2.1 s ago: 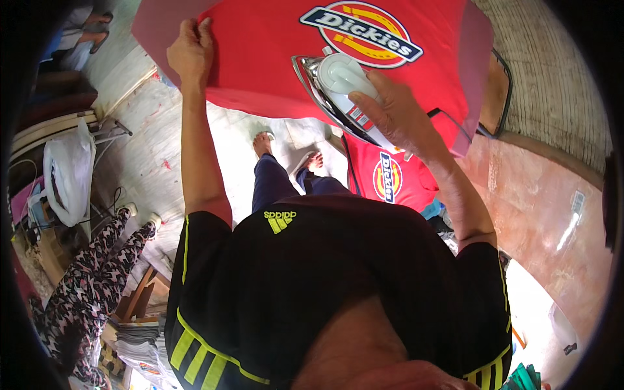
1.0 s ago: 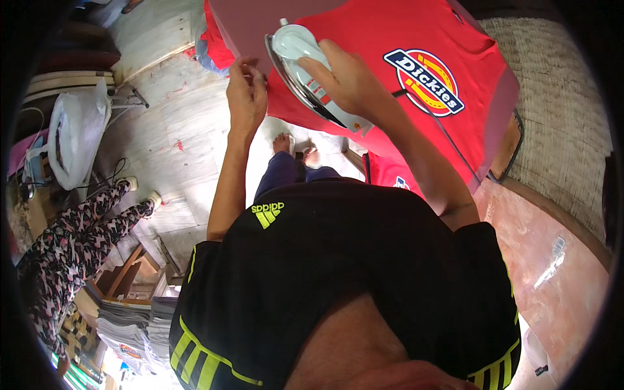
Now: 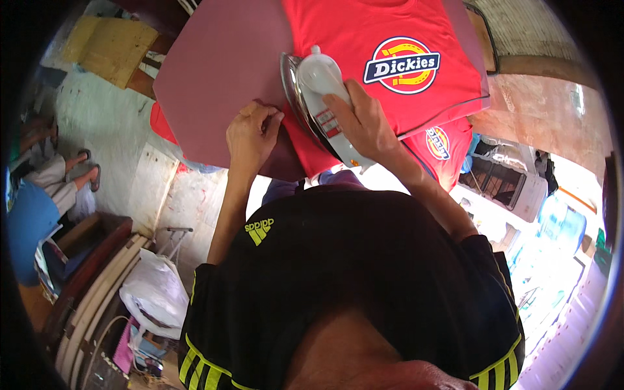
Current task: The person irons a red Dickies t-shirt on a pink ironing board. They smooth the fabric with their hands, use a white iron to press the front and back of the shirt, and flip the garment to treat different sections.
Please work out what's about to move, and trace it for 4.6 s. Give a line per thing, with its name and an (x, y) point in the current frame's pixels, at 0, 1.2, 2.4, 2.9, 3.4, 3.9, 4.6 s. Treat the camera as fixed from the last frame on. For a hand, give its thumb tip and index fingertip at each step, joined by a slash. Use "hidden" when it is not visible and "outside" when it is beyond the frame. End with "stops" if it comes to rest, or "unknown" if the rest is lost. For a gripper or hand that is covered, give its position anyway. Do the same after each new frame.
white clothes iron: (326, 107) (332, 110) (402, 126) (459, 130) (496, 59) (489, 51) (486, 45)
red Dickies sleeveless shirt: (395, 54) (396, 57) (387, 61) (376, 63) (353, 68) (358, 80) (392, 62)
left hand: (280, 115)/(275, 112) outside (289, 108)/(268, 117) (287, 115)/(267, 118) (273, 122)/(253, 126) (275, 126)/(260, 130) (255, 139)/(243, 139)
right hand: (336, 113)/(326, 97) (347, 121)/(341, 100) (429, 143)/(425, 132) (488, 119)/(479, 122) (509, 43)/(507, 51) (502, 39)/(508, 37) (469, 88)/(474, 75)

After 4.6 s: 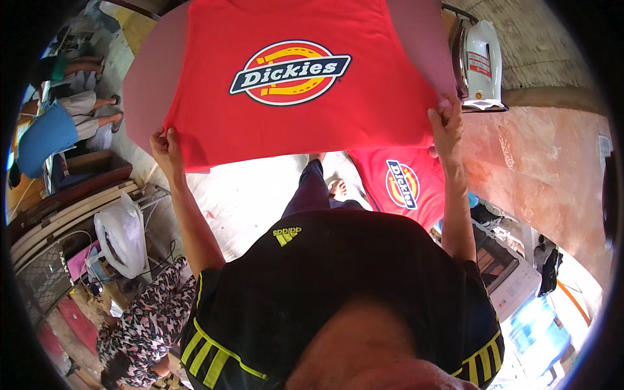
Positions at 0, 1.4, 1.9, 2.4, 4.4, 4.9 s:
white clothes iron: (478, 64) (478, 64) (478, 64) (480, 69) (411, 64) (392, 13)
red Dickies sleeveless shirt: (291, 66) (297, 78) (298, 78) (298, 82) (308, 79) (302, 83)
left hand: (170, 128)/(165, 127) (234, 17)/(217, 3) (382, 18)/outside (371, 10)/outside outside outside
right hand: (432, 112)/(443, 94) outside outside (482, 35)/(487, 48) (409, 32)/(424, 33) outside

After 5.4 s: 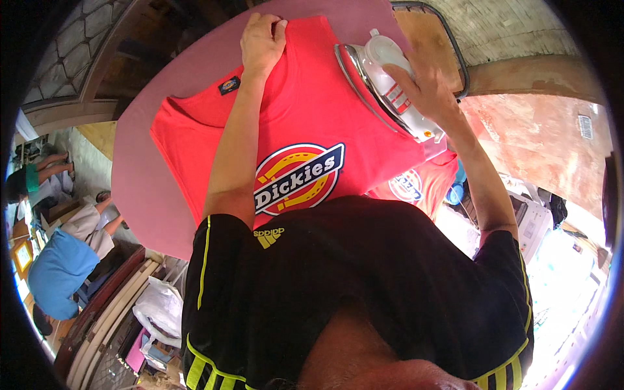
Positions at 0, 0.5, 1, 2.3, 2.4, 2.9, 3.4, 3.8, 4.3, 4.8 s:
white clothes iron: (390, 92) (360, 52) (359, 59) (306, 86) (289, 98) (244, 128) (226, 132) (206, 121) (198, 115) (185, 124)
left hand: (284, 22)/(279, 22) (278, 20)/(274, 20) (272, 16)/(274, 17) (154, 100)/(155, 102) (153, 102)/(154, 104) (164, 93)/(166, 96) (170, 90)/(170, 89) (162, 112)/(162, 107) stops
right hand: (387, 72)/(397, 64) (352, 31)/(344, 16) (347, 39)/(355, 23) (323, 88)/(311, 66) (304, 102)/(296, 76) (244, 138)/(247, 105) (184, 120)/(213, 98) (170, 102)/(192, 83) (159, 92)/(182, 77) (151, 107)/(171, 94)

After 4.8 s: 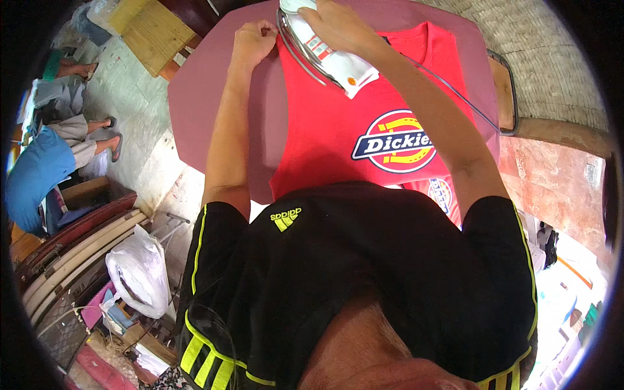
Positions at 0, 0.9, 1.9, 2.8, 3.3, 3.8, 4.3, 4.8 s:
white clothes iron: (320, 47) (316, 42) (300, 135) (457, 30) (447, 66) (373, 73) (362, 61) (332, 43)
red Dickies sleeveless shirt: (385, 117) (380, 117) (387, 134) (396, 118) (387, 114) (387, 123) (382, 122) (388, 119)
left hand: (275, 29)/(272, 28) (261, 129)/(246, 133) (260, 181)/(259, 184) (363, 114)/(348, 95) (323, 50)/(298, 23) (302, 42)/(297, 25) (287, 40)/(283, 23) (272, 35)/(268, 21)
right hand: (304, 10)/(317, 15) (284, 13)/(297, 8) (307, 135)/(296, 113) outside (450, 51)/(450, 44) (368, 73)/(376, 52) (346, 42)/(362, 35) (305, 2)/(318, 2)

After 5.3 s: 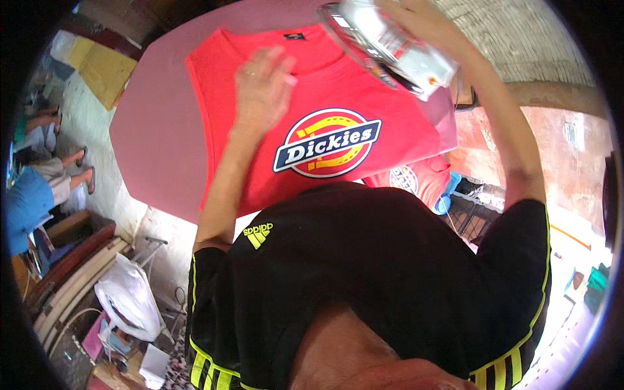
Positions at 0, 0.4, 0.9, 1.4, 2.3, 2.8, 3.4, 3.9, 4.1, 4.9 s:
white clothes iron: (388, 47) (502, 114) (407, 62) (396, 54) (391, 69) (375, 78) (379, 83) (411, 86) (397, 71) (405, 49)
left hand: (290, 79)/(291, 58) (363, 34)/(351, 15) (349, 11)/(344, 6) (338, 5)/(339, 5) (299, 81)/(290, 75) (298, 73)/(291, 71) (298, 77)/(291, 66) (315, 102)/(307, 67) (314, 101)/(309, 67) (314, 108)/(317, 74)
right hand: (378, 2)/(374, 1) (515, 82)/(511, 83) (417, 44)/(420, 33) (405, 36)/(399, 19) (406, 70)/(399, 52) (386, 76)/(386, 59) (390, 78)/(388, 60) (415, 73)/(419, 66) (398, 55)/(403, 47) (414, 30)/(409, 16)

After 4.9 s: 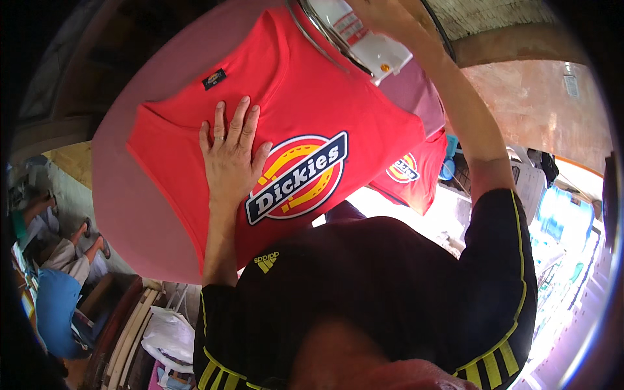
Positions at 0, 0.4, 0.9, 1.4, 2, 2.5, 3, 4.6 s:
white clothes iron: (349, 31) (383, 70) (378, 56) (363, 84) (356, 64) (366, 86) (297, 97) (280, 39)
left hand: (269, 142)/(257, 105) (270, 141)/(258, 105) (269, 139)/(257, 104) (261, 136)/(251, 101) (267, 133)/(254, 101) (268, 134)/(255, 101) (197, 123)/(167, 110) (164, 119)/(142, 109)
right hand: (351, 5)/outside (388, 42)/(390, 24) (382, 29)/(386, 6) (354, 63)/(352, 40) (342, 33)/(344, 18) (362, 62)/(366, 50) (302, 91)/(299, 73) (242, 24)/(257, 7)

